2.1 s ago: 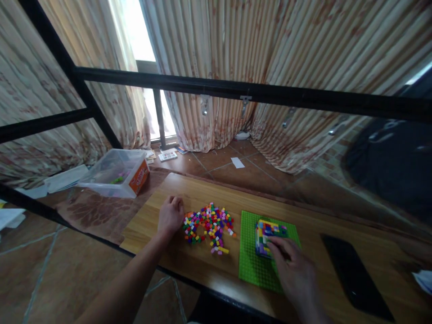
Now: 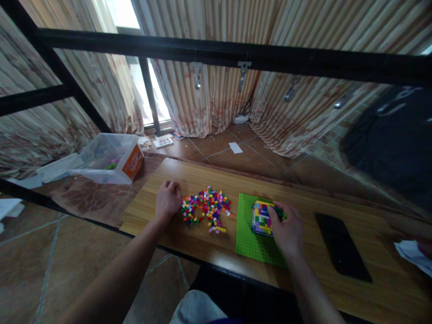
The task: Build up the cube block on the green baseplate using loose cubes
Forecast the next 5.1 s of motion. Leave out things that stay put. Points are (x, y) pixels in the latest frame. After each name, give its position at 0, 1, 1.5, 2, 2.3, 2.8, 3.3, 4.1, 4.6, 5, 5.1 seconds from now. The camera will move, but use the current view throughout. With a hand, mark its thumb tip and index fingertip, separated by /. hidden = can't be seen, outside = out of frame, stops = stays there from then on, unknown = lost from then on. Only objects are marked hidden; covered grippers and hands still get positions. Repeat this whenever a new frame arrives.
long yellow brick: (221, 229) (221, 229) (221, 229) (223, 228) (246, 227) (283, 219) (271, 214) hidden hidden hidden hidden
right hand: (271, 207)/(272, 204) (287, 208)/(284, 205) (226, 233)/(223, 230) (226, 230)/(221, 227) (250, 230)/(245, 226) (288, 223)/(285, 222) (273, 214)/(270, 214) (273, 208)/(276, 203) (272, 208)/(275, 203) (300, 214)/(295, 209) (303, 215)/(298, 211)

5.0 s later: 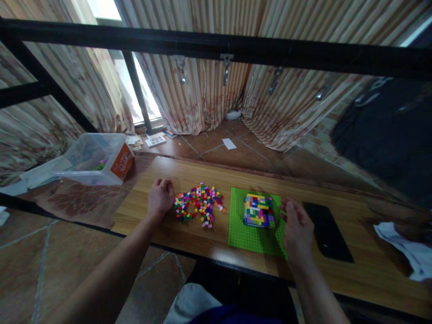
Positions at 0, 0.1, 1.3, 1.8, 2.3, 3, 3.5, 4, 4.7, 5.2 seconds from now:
pink cube: (210, 226) (210, 226) (213, 229) (276, 213) (269, 208) (269, 209) hidden hidden hidden hidden
light pink brick: (205, 224) (205, 224) (205, 224) (205, 224) (205, 224) (205, 224) (205, 224) (205, 224) (205, 222) (246, 222)
right hand: (288, 204)/(284, 200) (291, 205)/(286, 202) (213, 229)/(210, 233) (276, 213)/(276, 214) (269, 209)/(270, 207) (269, 207)/(273, 206) (278, 210)/(280, 209) (214, 231)/(209, 229) (207, 224)/(202, 227) (246, 225)/(243, 223)

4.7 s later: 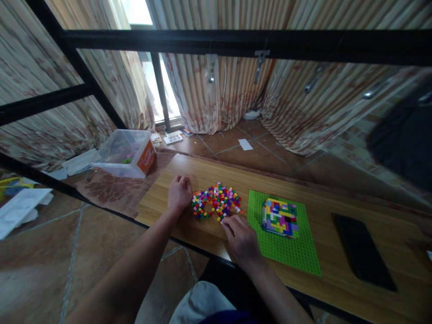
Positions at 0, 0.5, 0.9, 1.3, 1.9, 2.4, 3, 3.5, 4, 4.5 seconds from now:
light pink brick: (223, 221) (266, 227) (303, 222) (297, 217) hidden hidden hidden hidden hidden hidden
magenta cube: hidden hidden hidden hidden hidden (229, 219) (229, 219) (229, 220) (247, 218) (281, 211)
right hand: (225, 224)/(220, 226) (268, 230)/(264, 227) (304, 223)/(302, 222) (297, 217)/(296, 215) (301, 211)/(299, 211) (296, 211)/(294, 210) (263, 220)/(258, 216) (229, 221)/(227, 221) (246, 220)/(244, 218) (285, 213)/(282, 210)

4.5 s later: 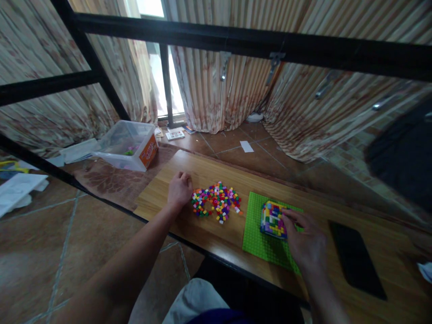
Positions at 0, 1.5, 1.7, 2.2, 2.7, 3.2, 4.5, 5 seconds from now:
pale pink cube: (237, 210) (237, 210) (237, 210) (237, 210) (236, 212) (258, 215) (279, 214) hidden
right hand: (284, 217)/(281, 213) (280, 211)/(279, 211) (280, 212)/(281, 208) (241, 214)/(237, 211) (239, 214)/(235, 215) (261, 219)/(256, 217) (282, 216)/(280, 215) (267, 217)/(263, 214)

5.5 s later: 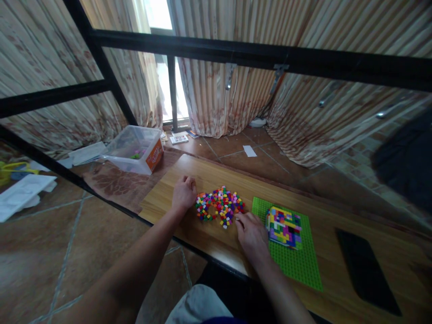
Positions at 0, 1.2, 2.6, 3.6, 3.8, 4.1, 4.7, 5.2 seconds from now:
right hand: (238, 220)/(233, 219) (282, 216)/(281, 215) (284, 216)/(283, 216) (239, 215)/(236, 216) (243, 219)/(238, 219) (275, 226)/(272, 223) (282, 219)/(280, 220) (283, 219)/(279, 220)

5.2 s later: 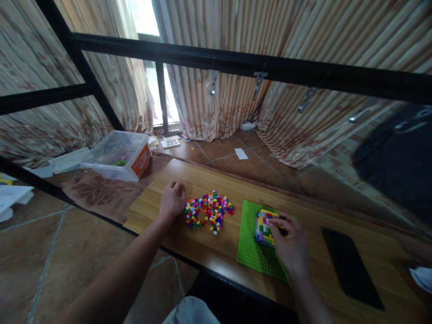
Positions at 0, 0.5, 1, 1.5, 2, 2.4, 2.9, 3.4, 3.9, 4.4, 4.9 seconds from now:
small white cube: (215, 232) (215, 232) (215, 234) (216, 229) (266, 220) (265, 217) hidden hidden hidden hidden hidden
right hand: (272, 222)/(269, 223) (273, 224)/(270, 223) (215, 237)/(213, 236) (219, 232)/(215, 236) (268, 222)/(263, 219) (268, 218)/(265, 219) (269, 218)/(266, 219) (269, 219)/(267, 218) (222, 231)/(219, 229) (225, 229)/(220, 230) (230, 232)/(224, 230)

